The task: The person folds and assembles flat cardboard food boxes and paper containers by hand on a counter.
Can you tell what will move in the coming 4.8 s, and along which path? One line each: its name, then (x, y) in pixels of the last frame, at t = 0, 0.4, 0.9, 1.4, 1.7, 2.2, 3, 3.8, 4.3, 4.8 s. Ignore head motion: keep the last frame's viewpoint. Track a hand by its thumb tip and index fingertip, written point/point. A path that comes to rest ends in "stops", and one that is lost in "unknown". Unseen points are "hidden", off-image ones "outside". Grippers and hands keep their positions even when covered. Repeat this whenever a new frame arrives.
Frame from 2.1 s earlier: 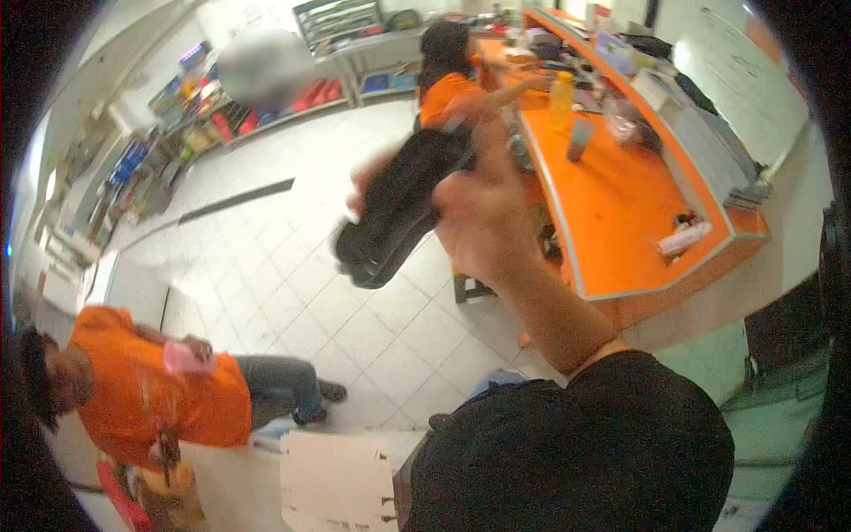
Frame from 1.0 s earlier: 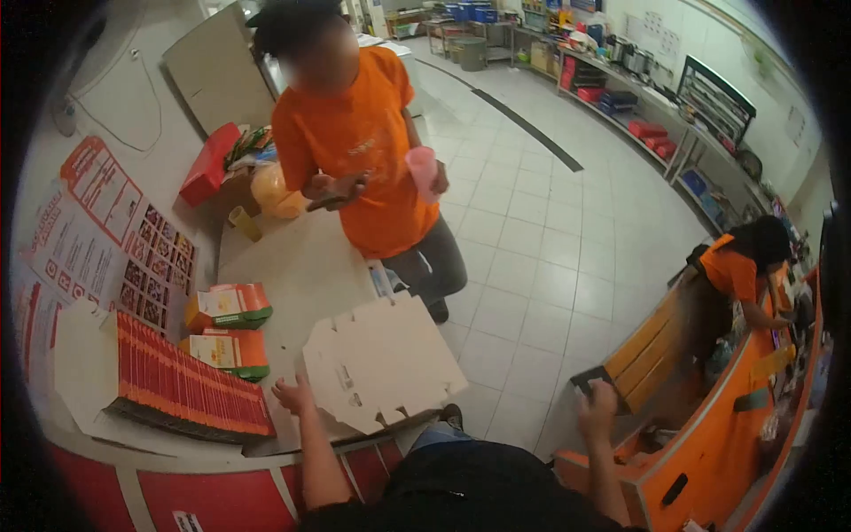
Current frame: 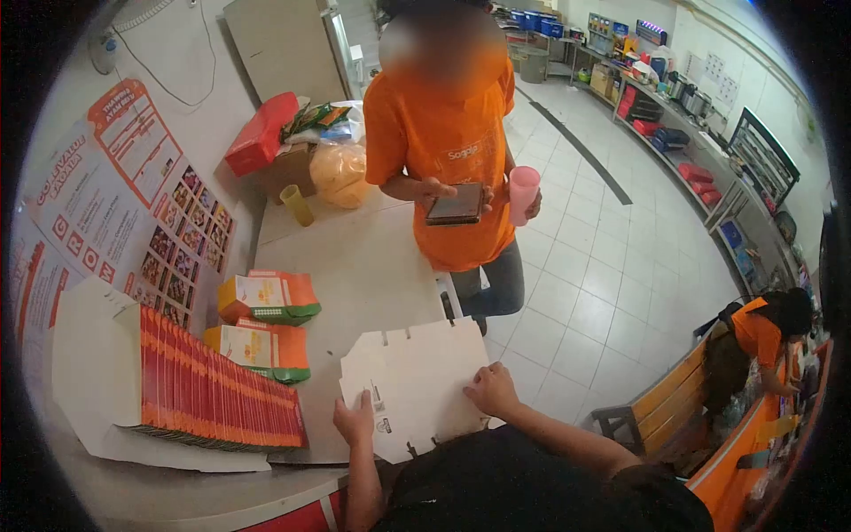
bunch of flat cardboard box blanks: (418, 386) (421, 381) (422, 383) (427, 383) (435, 416) (464, 378) (489, 355) (459, 355) (443, 396) (446, 388)
left hand: (367, 394)/(351, 399) (363, 393)/(354, 392) (367, 393)/(354, 394) (368, 399)/(349, 395) (379, 432)/(370, 415) (424, 442)/(419, 429) (491, 402)/(483, 379) (403, 384)/(394, 374) (441, 419)/(370, 374) (403, 415)/(399, 369)
right hand: (468, 388)/(482, 380) (479, 363)/(495, 353) (471, 366)/(490, 345) (467, 377)/(466, 364) (507, 412)/(489, 396) (508, 345)/(506, 332) (505, 336)/(495, 307) (507, 305)/(459, 304) (464, 393)/(453, 333) (481, 370)/(485, 357)

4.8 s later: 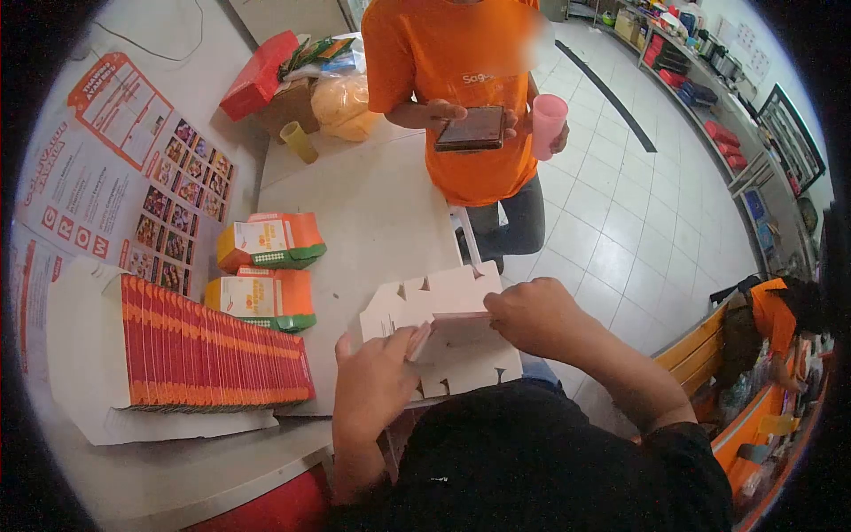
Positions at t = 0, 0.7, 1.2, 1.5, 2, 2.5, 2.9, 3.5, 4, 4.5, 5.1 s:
bunch of flat cardboard box blanks: (459, 339) (491, 341) (470, 340) (468, 344) (444, 321) (414, 337) (443, 356) (461, 340) (435, 331) stops
red and white cardboard food box: hidden hidden hidden hidden hidden hidden hidden hidden (454, 328) (440, 342) (455, 326)
left hand: (408, 374)/(404, 321) (441, 326)/(445, 308) (452, 306)/(450, 298) (486, 340)/(461, 293) (398, 285)/(398, 276) (400, 330)/(306, 286) (410, 331)/(399, 317) (442, 345)/(410, 308) (472, 396)/(468, 375) (418, 332)/(420, 326) (445, 333)/(463, 318)
right hand: (499, 324)/(503, 309) (503, 312)/(492, 294) (488, 300)/(484, 291) (478, 339)/(472, 291) (558, 287)/(516, 283) (466, 304)/(448, 263) (435, 306)/(420, 297) (443, 346)/(428, 311) (519, 314)/(531, 302) (468, 420)/(454, 363) (488, 393)/(475, 353)

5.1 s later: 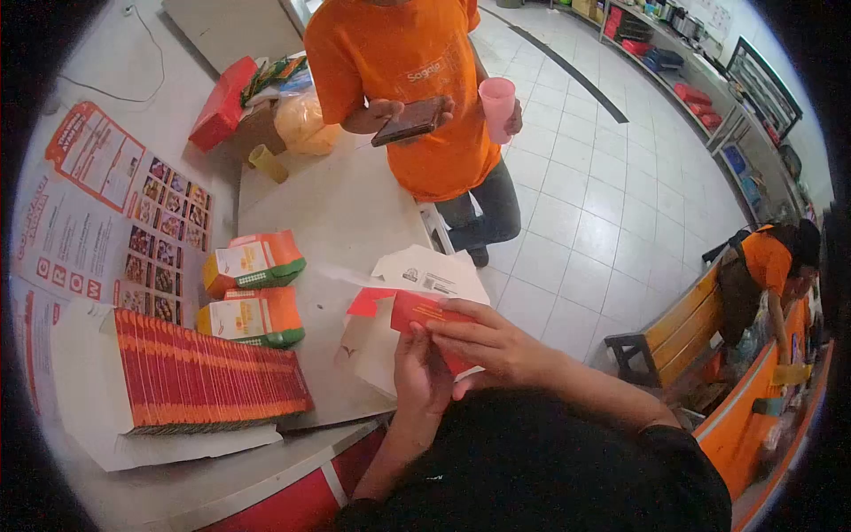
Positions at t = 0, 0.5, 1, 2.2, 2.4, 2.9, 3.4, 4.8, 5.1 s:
red and white cardboard food box: (419, 317) (445, 287) (498, 349) (525, 264) (510, 249) (482, 269) (488, 268) (411, 256) (314, 245)
left hand: (413, 325)/(430, 309) (464, 317)/(462, 295) (481, 339)/(474, 312) (493, 287)/(498, 269) (492, 274)/(501, 267) (472, 259)/(479, 251) (480, 265)/(492, 259) (436, 299)/(440, 291) (339, 268)/(340, 268)
right hand: (460, 378)/(437, 340) (466, 333)/(472, 280) (506, 347)/(502, 318) (514, 351)/(534, 334) (502, 335)/(525, 314) (514, 319)/(523, 302) (519, 327)/(519, 314) (536, 294)/(539, 258) (528, 302)/(528, 278)

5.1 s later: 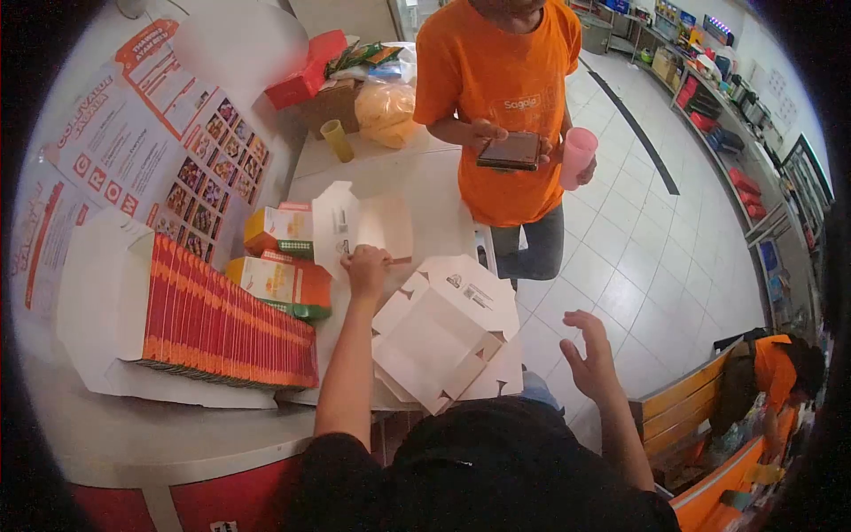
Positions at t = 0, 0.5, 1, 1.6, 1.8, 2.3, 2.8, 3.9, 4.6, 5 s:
red and white cardboard food box: (439, 332) (439, 328) (463, 344) (571, 339) (598, 353) (600, 416) (620, 405) (573, 303) (517, 299) (496, 369)
left hand: (388, 263)/(388, 263) (474, 381)/(459, 356) (452, 329)/(461, 331) (577, 353)/(586, 343) (609, 374)/(618, 363) (604, 412)/(608, 400) (638, 397)/(646, 367) (583, 332)/(579, 313) (517, 348)/(521, 337) (500, 378)/(483, 329)
right hand: (564, 345)/(570, 323) (550, 359)/(555, 344) (529, 387)/(533, 364) (575, 398)/(588, 369) (609, 391)/(628, 365) (621, 431)/(630, 410) (642, 429)/(651, 398) (589, 377)/(618, 362) (516, 344)/(528, 285) (522, 357)/(521, 337)

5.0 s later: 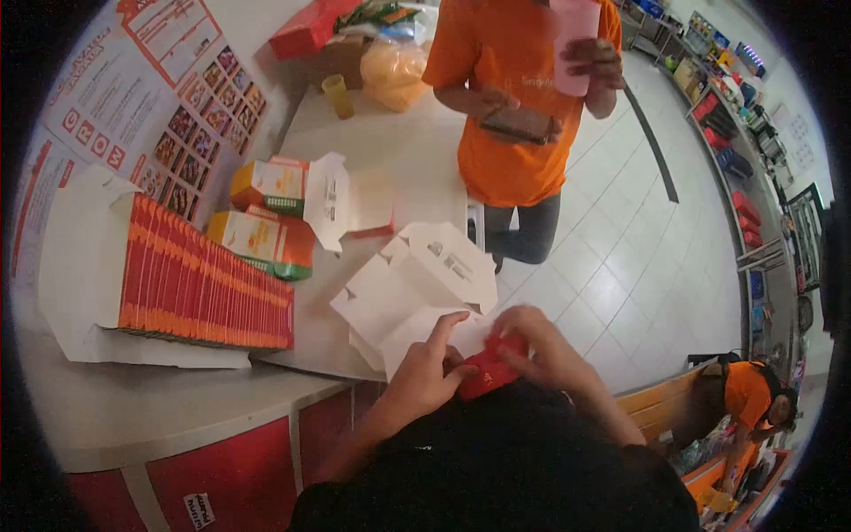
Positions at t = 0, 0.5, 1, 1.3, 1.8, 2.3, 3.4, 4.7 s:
red and white cardboard food box: (352, 202) (352, 202) (351, 197) (336, 238) (351, 317) (382, 312) (408, 312) (350, 283)
red and white cardboard food box: (472, 356) (480, 351) (549, 350) (522, 291) (447, 289) (437, 315) (409, 308) (353, 287)
left hand: (475, 369)/(464, 316) (488, 345)/(471, 303) (366, 216)/(358, 227) (345, 281)/(344, 290) (352, 367)/(340, 359) (373, 351)/(363, 337) (395, 353)/(385, 339) (427, 338)/(428, 325)
right hand: (500, 352)/(502, 332) (510, 374)/(510, 369) (544, 381)/(540, 371) (491, 338)/(496, 331) (465, 268)/(475, 243) (447, 294)/(449, 264) (444, 280)/(440, 267) (499, 302)/(503, 295)

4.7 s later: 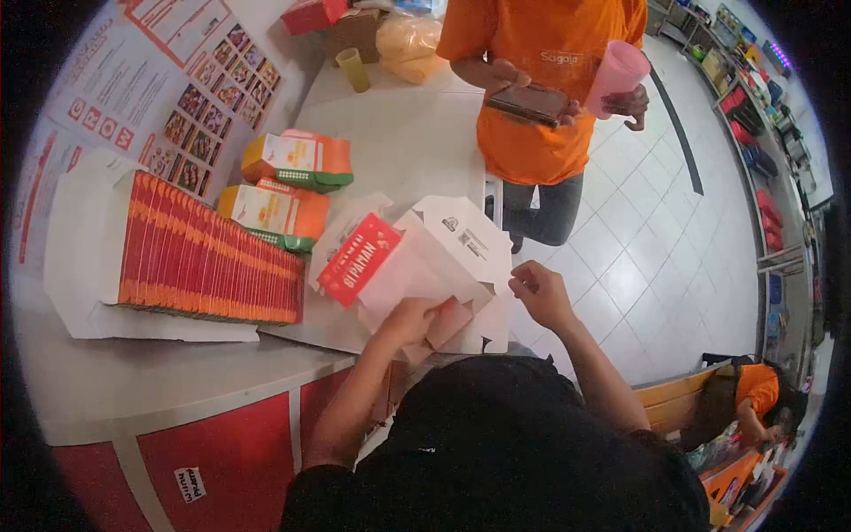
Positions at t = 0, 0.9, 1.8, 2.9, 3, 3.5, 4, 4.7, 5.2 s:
red and white cardboard food box: (356, 255) (356, 255) (356, 255) (356, 255) (356, 255) (356, 255) (356, 255) (359, 259) (382, 276)
red and white cardboard food box: (359, 258) (359, 258) (359, 258) (359, 258) (359, 258) (359, 258) (359, 258) (362, 261) (384, 278)
red and white cardboard food box: (432, 279) (479, 270) (532, 339) (518, 268) (516, 258) (550, 258) (522, 334) (590, 320) (431, 282)
left hand: (436, 317)/(439, 303) (481, 290)/(490, 280) (512, 331)/(497, 279) (510, 269)/(515, 245) (516, 260)/(522, 243) (520, 310)/(521, 295) (518, 345)/(520, 287) (318, 264)/(302, 261) (381, 322)/(361, 302)
right hand: (513, 283)/(518, 276) (493, 307)/(508, 260) (545, 370)/(545, 325) (545, 312)/(567, 291) (543, 289)/(558, 278) (550, 308)/(572, 257) (550, 335)/(549, 324) (547, 310)/(545, 292) (425, 256)/(430, 236)

